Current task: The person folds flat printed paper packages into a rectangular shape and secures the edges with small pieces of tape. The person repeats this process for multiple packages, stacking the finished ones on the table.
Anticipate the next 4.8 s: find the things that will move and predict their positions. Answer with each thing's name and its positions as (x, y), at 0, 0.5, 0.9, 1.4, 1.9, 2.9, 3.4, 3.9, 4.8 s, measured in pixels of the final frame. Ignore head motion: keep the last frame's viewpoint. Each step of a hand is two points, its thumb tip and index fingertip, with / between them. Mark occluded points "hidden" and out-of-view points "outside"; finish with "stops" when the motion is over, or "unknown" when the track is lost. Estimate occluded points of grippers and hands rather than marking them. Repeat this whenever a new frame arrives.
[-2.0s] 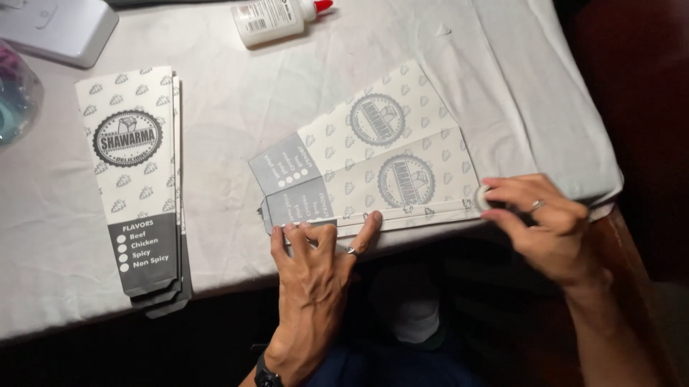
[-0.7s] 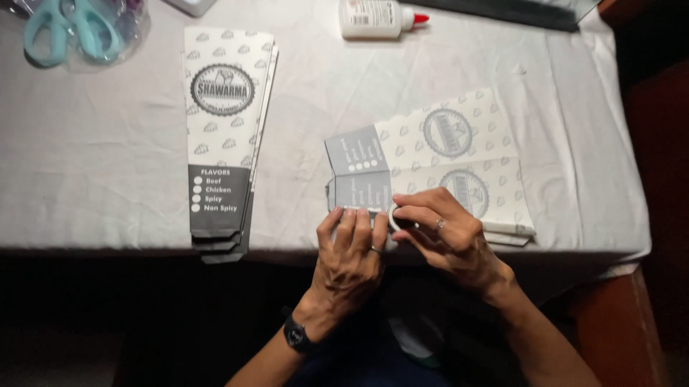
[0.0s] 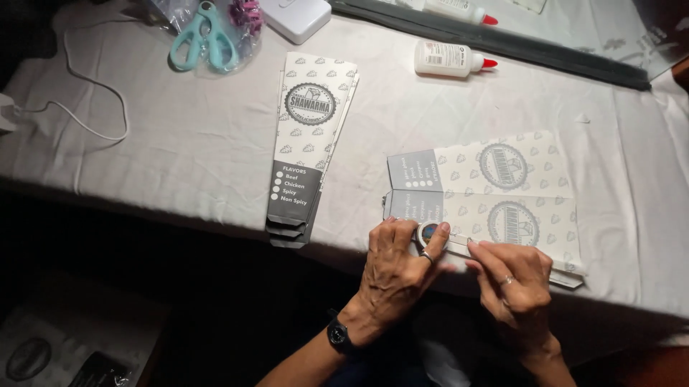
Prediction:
printed shawarma paper package: (490, 202) (488, 202) (491, 204) (491, 201) (498, 203) (493, 191) (489, 189) (497, 206) (501, 210)
small round white and blue jar: (430, 234) (407, 223) (389, 214) (368, 204) stops
left hand: (455, 265)/(446, 226) (400, 229)/(400, 210) (433, 235)/(430, 217) (407, 225)/(409, 227) (414, 221)/(413, 221) (462, 250)/(452, 212) (465, 256)/(446, 213) (463, 256)/(446, 215) (421, 198)/(422, 199)
right hand: (469, 257)/(472, 244) (474, 260)/(473, 251) (473, 260)/(474, 251) (475, 253)/(474, 246) (473, 245)/(480, 244) (469, 217)/(481, 240) (475, 136)/(472, 137) (465, 211)/(475, 202) (464, 221)/(463, 221)

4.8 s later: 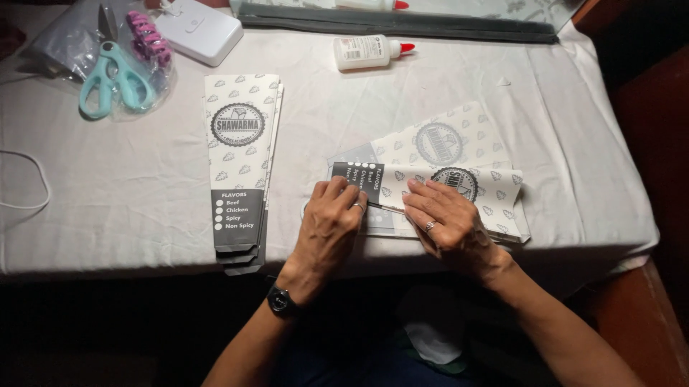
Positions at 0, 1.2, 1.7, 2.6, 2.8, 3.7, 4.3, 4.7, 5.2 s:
printed shawarma paper package: (436, 191) (431, 191) (424, 192) (429, 194) (430, 194) (427, 192) (435, 193) (426, 187) (417, 189)
small round white and blue jar: (310, 215) (310, 215) (310, 215) (310, 215) (310, 215) (310, 215) (310, 215) (351, 183) (392, 182)
left hand: (362, 197)/(364, 197) (352, 200)/(364, 202) (359, 208)/(363, 210) (384, 210)/(401, 208) (386, 217)/(401, 216) (409, 246)/(424, 217) (394, 242)/(416, 216) (406, 245)/(426, 219) (402, 250)/(419, 222)
right hand: (403, 211)/(403, 210) (488, 227)/(486, 228) (480, 229)/(480, 230) (501, 242)/(472, 228) (508, 243)/(469, 229) (316, 238)/(308, 218) (322, 219)/(306, 198) (353, 201)/(330, 171) (393, 195)/(396, 188)

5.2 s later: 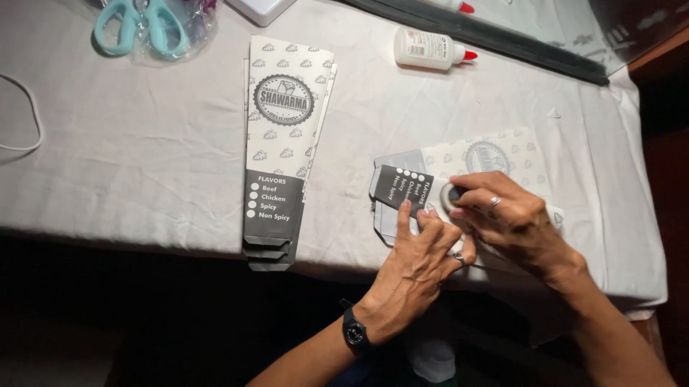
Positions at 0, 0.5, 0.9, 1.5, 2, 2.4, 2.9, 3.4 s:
small round white and blue jar: (453, 196) (380, 176) (557, 212) (526, 202) (383, 187) (575, 236) (540, 239) (414, 185)
left hand: (440, 267)/(466, 241) (440, 275)/(471, 252) (430, 268)/(476, 237) (421, 258)/(480, 236) (434, 274)/(465, 251) (442, 274)/(479, 240) (440, 266)/(479, 237) (464, 284)/(469, 244)
right hand: (454, 211)/(461, 204) (389, 184)/(379, 168) (557, 231)/(557, 209) (523, 213)/(518, 195) (395, 195)/(381, 185) (569, 247)/(572, 228) (531, 252)/(530, 232) (419, 194)/(412, 181)

